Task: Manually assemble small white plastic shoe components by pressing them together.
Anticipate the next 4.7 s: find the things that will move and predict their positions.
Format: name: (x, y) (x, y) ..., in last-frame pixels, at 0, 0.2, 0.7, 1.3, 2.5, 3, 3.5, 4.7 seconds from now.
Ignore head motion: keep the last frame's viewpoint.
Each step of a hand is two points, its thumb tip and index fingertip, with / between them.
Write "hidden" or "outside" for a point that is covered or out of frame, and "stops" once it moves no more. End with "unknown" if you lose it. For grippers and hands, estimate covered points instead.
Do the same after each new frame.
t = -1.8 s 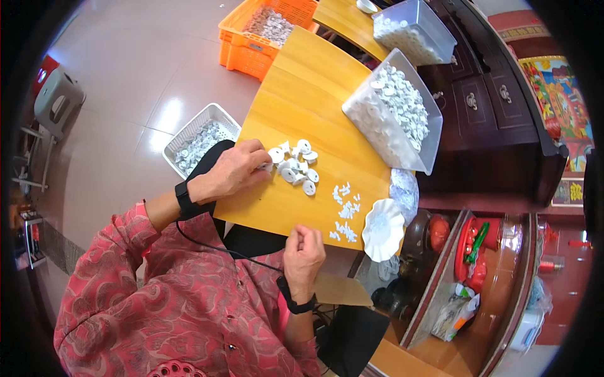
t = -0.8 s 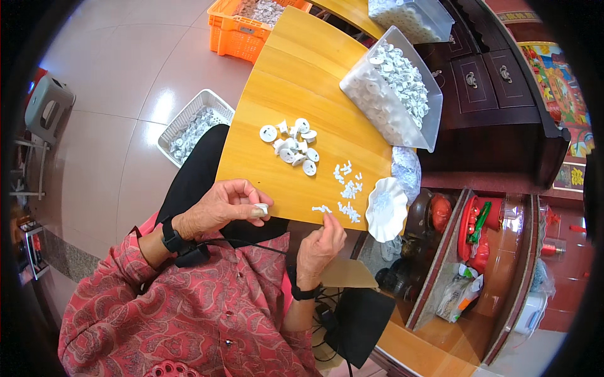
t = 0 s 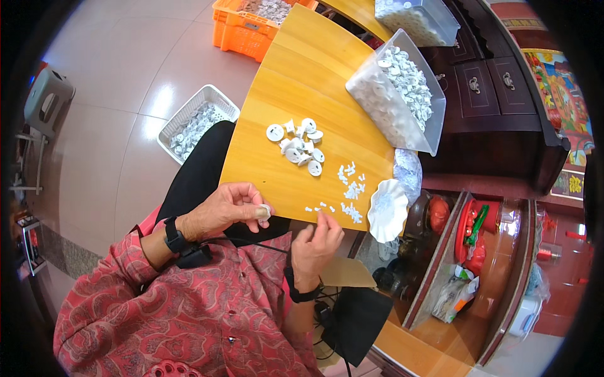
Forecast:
white plastic disc: (264, 212) (264, 213) (262, 206) (264, 195) (266, 198) stops
small white plastic pin: (309, 209) (309, 209) hidden hidden (275, 202) (274, 203) hidden hidden
left hand: (262, 210)/(259, 208) (263, 209)/(260, 208) (259, 198)/(264, 199) (258, 191)/(273, 182) (255, 189)/(270, 186) (258, 192)/(271, 187) (261, 197)/(271, 190) (262, 198)/(271, 191)
right hand: (315, 226)/(325, 210) (301, 224)/(310, 209) (297, 220)/(300, 216) (288, 206)/(291, 200) (279, 208)/(281, 204) (275, 205)/(278, 204) stops

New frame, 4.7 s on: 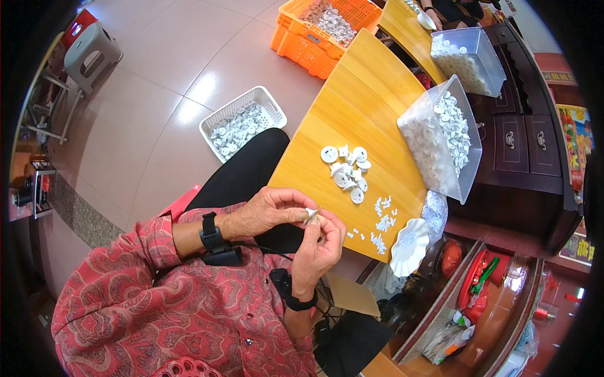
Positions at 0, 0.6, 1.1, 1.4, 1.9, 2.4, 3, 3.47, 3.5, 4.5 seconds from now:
left hand: (305, 213)/(314, 209) (304, 208)/(313, 206) (305, 209)/(313, 207) (304, 208)/(313, 206) (305, 212)/(313, 209) (303, 205)/(312, 204) (303, 205)/(312, 205) (305, 211)/(313, 209) (305, 211)/(313, 209) (302, 201)/(311, 202)

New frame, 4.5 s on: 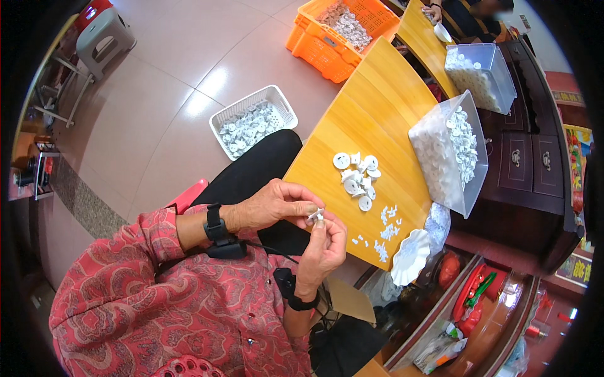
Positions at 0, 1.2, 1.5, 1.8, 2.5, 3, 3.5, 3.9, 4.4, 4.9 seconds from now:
white plastic disc: (342, 161) (342, 161) (342, 161) (342, 161) (342, 161) (342, 161) (339, 166) (323, 185) (321, 203) (321, 205)
small white plastic pin: hidden hidden hidden hidden (353, 239) (353, 239) (341, 247) (339, 241) (337, 233) (334, 224)
left hand: (312, 205)/(320, 206) (313, 209)/(321, 209) (314, 209)/(321, 210) (313, 205)/(320, 207) (253, 113)/(253, 114) (328, 149)/(328, 135) (330, 163)/(329, 156) (316, 176)/(312, 175) (314, 200)/(319, 193) (313, 203)/(319, 199)
right hand: (320, 223)/(319, 222) (321, 222)/(320, 220) (322, 221)/(322, 218) (321, 218)/(321, 215) (355, 242)/(356, 241) (349, 254)/(355, 243) (343, 252)/(347, 248) (348, 243)/(349, 241) (341, 231)/(342, 228) (343, 233)/(344, 232)

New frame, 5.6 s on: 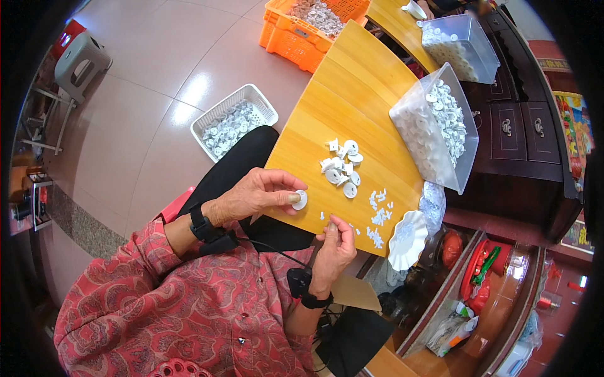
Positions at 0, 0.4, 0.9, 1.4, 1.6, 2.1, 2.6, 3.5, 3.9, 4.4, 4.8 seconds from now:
small white plastic pin: (322, 216) (322, 216) (322, 216) (312, 225) (314, 222) (317, 216) (307, 211) hidden hidden hidden hidden
left hand: (295, 195)/(304, 191) (296, 195)/(304, 189) (295, 196)/(303, 190) (295, 194)/(303, 189) (295, 193)/(303, 188) (294, 201)/(305, 189) (294, 213)/(306, 196) (293, 222)/(306, 209) stops
right hand: (332, 225)/(331, 218) (332, 221)/(335, 216) (331, 227)/(334, 217) (309, 236)/(316, 227) (313, 233)/(319, 233) (318, 221)/(318, 221) (306, 214)/(312, 216) stops

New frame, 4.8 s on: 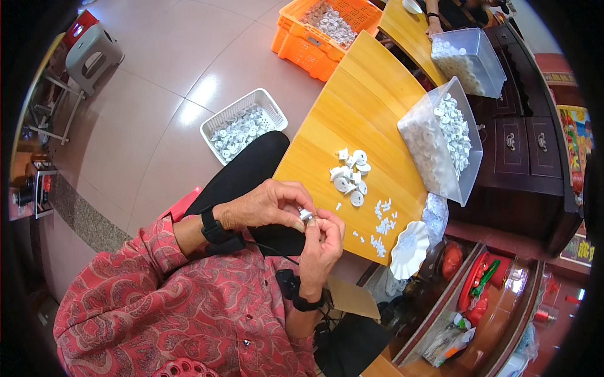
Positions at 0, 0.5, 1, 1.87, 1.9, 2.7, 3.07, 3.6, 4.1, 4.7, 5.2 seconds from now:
white plastic disc: (306, 215) (306, 216) (306, 202) hidden hidden hidden hidden hidden hidden hidden hidden
white plastic disc: (336, 173) (336, 173) (336, 173) (336, 173) (336, 173) (319, 182) (311, 186) (308, 189) (306, 189) (312, 215) (317, 215)
small white plastic pin: (338, 205) (338, 205) (338, 205) (338, 205) (338, 205) (338, 205) (338, 205) hidden hidden (325, 227) hidden
left hand: (301, 228)/(311, 214) (302, 228)/(312, 215) (300, 209)/(309, 197) (280, 148)/(280, 142) (286, 154)/(286, 147) (321, 181)/(326, 172) (312, 189)/(314, 179) (308, 192)/(309, 184) (306, 192)/(307, 183) (310, 219)/(321, 210) (311, 224)/(312, 221)
right hand: (312, 221)/(315, 223) (314, 223)/(314, 221) (322, 225)/(326, 223) (341, 360)/(350, 358) (341, 358)/(350, 357) (344, 336)/(351, 335) (343, 309)/(349, 308) (330, 239)/(339, 209) (322, 243)/(329, 234) (326, 230)/(333, 223) (321, 230)/(337, 222)

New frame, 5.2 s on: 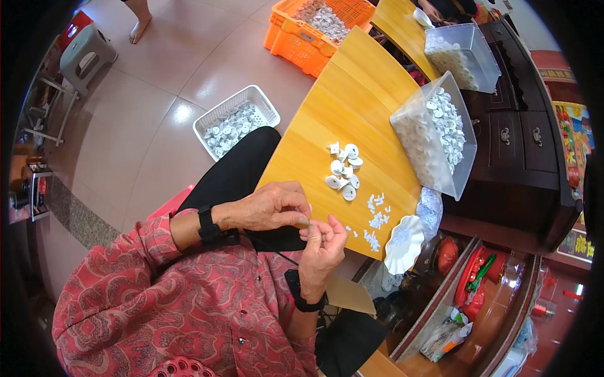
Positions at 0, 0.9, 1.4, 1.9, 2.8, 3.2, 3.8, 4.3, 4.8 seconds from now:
white plastic disc: (309, 209) (312, 217) (311, 217) (310, 216) (305, 216) (305, 212) (305, 213) (260, 124) hidden
left hand: (303, 219)/(303, 216) (304, 224)/(317, 209) (303, 224)/(317, 208) (304, 224)/(316, 212) (301, 230)/(312, 215) (305, 221)/(312, 211) (301, 226)/(310, 213) (260, 129)/(264, 122) (255, 120)/(251, 109)
right hand: (313, 225)/(329, 216) (316, 223)/(319, 226) (315, 224)/(321, 226) unknown

